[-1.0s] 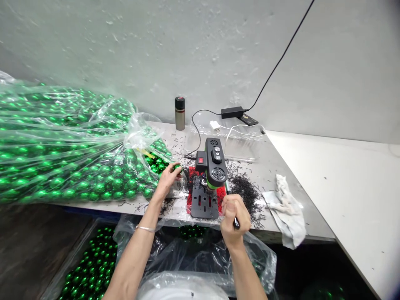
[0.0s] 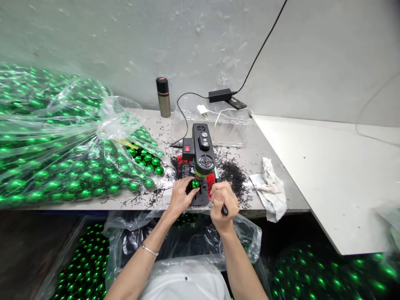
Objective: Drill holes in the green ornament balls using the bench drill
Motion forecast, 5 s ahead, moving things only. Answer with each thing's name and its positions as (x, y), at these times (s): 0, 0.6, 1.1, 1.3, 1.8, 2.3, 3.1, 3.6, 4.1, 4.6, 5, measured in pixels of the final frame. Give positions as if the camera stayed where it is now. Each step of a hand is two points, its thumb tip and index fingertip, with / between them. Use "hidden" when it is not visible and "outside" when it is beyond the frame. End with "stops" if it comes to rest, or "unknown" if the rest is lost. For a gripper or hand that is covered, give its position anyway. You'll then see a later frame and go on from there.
black drill lever handle: (224, 208) (217, 209) (216, 208) (229, 206) (224, 208) (224, 209) (224, 209) (217, 209) (214, 207) (231, 203) (224, 208)
green ornament ball: (195, 183) (196, 183) (196, 184) (194, 186) (194, 211) hidden hidden hidden hidden hidden hidden
green ornament ball: hidden hidden hidden hidden hidden (172, 176) (196, 185) (196, 185) (197, 185) (194, 200) hidden
left hand: (196, 187)/(195, 179) (199, 190)/(197, 181) (199, 189)/(198, 180) (197, 191)/(198, 182) (163, 175)/(166, 168) (173, 174)/(175, 168) (198, 189)/(196, 180) (199, 189)/(197, 180) (198, 189)/(197, 181) (196, 206)/(197, 192) (158, 167)/(163, 161)
right hand: (217, 192)/(212, 204) (215, 202)/(208, 206) (212, 200)/(208, 206) (220, 190)/(214, 202) (218, 192)/(213, 205) (217, 191)/(213, 205) (217, 193)/(212, 204) (214, 201)/(207, 206) (211, 202)/(205, 206) (221, 185)/(217, 200) (218, 191)/(213, 205)

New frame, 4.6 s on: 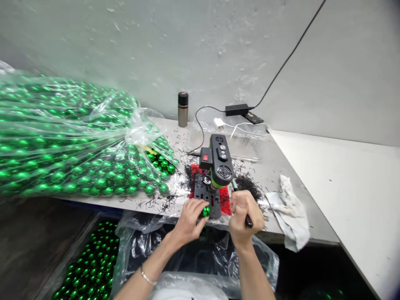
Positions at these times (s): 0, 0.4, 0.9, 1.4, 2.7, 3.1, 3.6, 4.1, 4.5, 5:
black drill lever handle: (248, 219) (239, 224) (240, 223) (241, 223) (225, 220) (247, 220) (239, 224) (241, 224) (247, 219) (246, 221)
green ornament ball: hidden hidden (178, 169) (203, 194) (208, 196) (208, 208) hidden hidden hidden hidden
green ornament ball: hidden hidden hidden hidden hidden hidden (175, 163) (185, 180) (203, 193) (205, 192)
left hand: (207, 218)/(209, 203) (173, 173)/(177, 168) (182, 172)/(182, 166) (207, 196)/(205, 190) (210, 199)/(209, 191) (209, 216)/(210, 201) (176, 167)/(178, 164) (186, 176)/(187, 175) (207, 195)/(203, 190) (205, 193)/(203, 189)
right hand: (238, 199)/(232, 214) (233, 205)/(227, 218) (234, 204)/(227, 217) (234, 204)/(228, 217) (224, 215)/(218, 218) (238, 201)/(231, 214) (233, 205)/(227, 218) (234, 204)/(228, 217) (239, 198)/(233, 213) (238, 200)/(231, 214)

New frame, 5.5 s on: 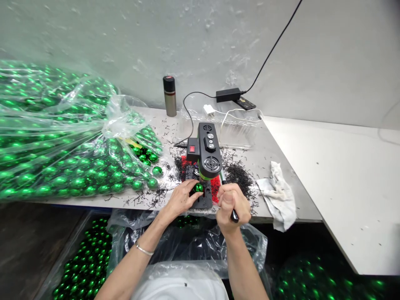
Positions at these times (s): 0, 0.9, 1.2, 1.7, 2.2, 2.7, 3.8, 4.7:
black drill lever handle: (234, 214) (221, 215) (221, 215) (222, 214) (229, 215) (233, 211) (234, 214) (221, 214)
green ornament ball: (199, 187) (200, 186) (199, 187) (199, 188) (197, 191) (173, 249) hidden hidden
green ornament ball: (157, 172) (157, 172) (157, 172) (157, 172) (157, 172) hidden (198, 187) (198, 188)
left hand: (201, 191)/(201, 183) (201, 191)/(201, 183) (201, 191)/(201, 183) (202, 191)/(202, 183) (202, 191)/(202, 182) (166, 175)/(167, 170) (200, 191)/(198, 181) (202, 192)/(200, 182)
right hand: (225, 194)/(219, 207) (218, 206)/(212, 210) (219, 208)/(212, 210) (219, 207)/(212, 210) (224, 198)/(217, 207) (225, 192)/(219, 206) (226, 194)/(219, 208) (220, 208)/(211, 210)

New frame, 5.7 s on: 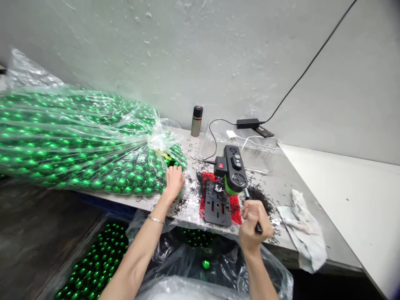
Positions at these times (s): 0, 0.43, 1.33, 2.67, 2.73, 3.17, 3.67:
green ornament ball: hidden (190, 175) (219, 202) (216, 226) (215, 236) hidden hidden
green ornament ball: hidden hidden hidden hidden hidden (189, 169) (201, 192)
left hand: (183, 173)/(183, 171) (192, 175)/(193, 171) (221, 206)/(221, 199) (219, 235)/(220, 210) (214, 223)/(213, 201) (191, 171)/(192, 170) (203, 191)/(202, 186)
right hand: (251, 207)/(243, 219) (251, 207)/(243, 220) (250, 209)/(243, 221) (250, 211)/(244, 224) (248, 212)/(243, 225) (246, 214)/(240, 225) (251, 208)/(245, 222)

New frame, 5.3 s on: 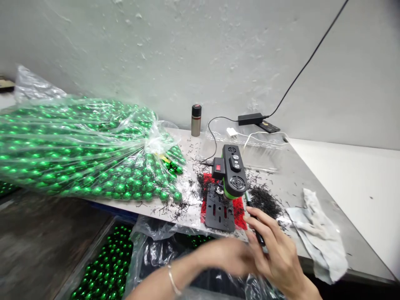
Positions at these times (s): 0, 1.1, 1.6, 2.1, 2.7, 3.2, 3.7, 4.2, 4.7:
black drill lever handle: (259, 236) (258, 236) (259, 237) (261, 237) (259, 237) (247, 239) (242, 235) (264, 234) (258, 236)
green ornament ball: hidden (187, 174) (195, 193) (205, 200) (221, 206) (222, 207) (221, 205) (219, 225) hidden
right hand: (251, 231)/(243, 217) (248, 228)/(243, 220) (248, 227)/(244, 219) (252, 218)/(243, 220) (250, 220)/(242, 222) (243, 228)/(235, 231) (240, 227)/(232, 231) (253, 209)/(246, 224) (249, 215)/(242, 227)

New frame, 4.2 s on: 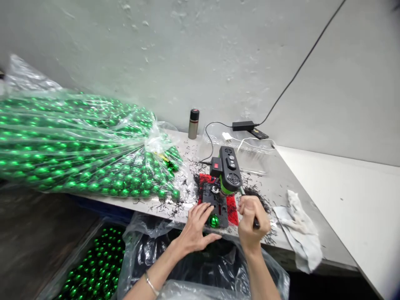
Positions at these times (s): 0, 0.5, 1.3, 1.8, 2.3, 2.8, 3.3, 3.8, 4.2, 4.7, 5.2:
black drill lever handle: (255, 222) (250, 224) (250, 227) (246, 229) (234, 225) (254, 225) (249, 226) (248, 228) (248, 228) (242, 230) (238, 229)
green ornament ball: hidden hidden (211, 201) (216, 203) (216, 203) (213, 218) hidden hidden hidden hidden hidden
green ornament ball: hidden hidden hidden hidden hidden hidden hidden (202, 191) (213, 201) (216, 204) (216, 204)
left hand: (215, 226)/(213, 204) (181, 169)/(182, 166) (214, 204)/(212, 196) (218, 207)/(216, 199) (218, 208)/(216, 200) (208, 217)/(207, 199) (178, 175)/(176, 176) (204, 191)/(204, 186) (214, 205)/(214, 196) (217, 209)/(217, 199) (218, 208)/(217, 199)
right hand: (247, 201)/(240, 214) (243, 207)/(236, 218) (243, 208)/(236, 219) (241, 213)/(234, 221) (233, 220)/(226, 224) (246, 205)/(240, 218) (243, 209)/(236, 220) (242, 209)/(236, 220) (241, 211)/(235, 220) (239, 218)/(231, 224) (237, 222)/(228, 225)

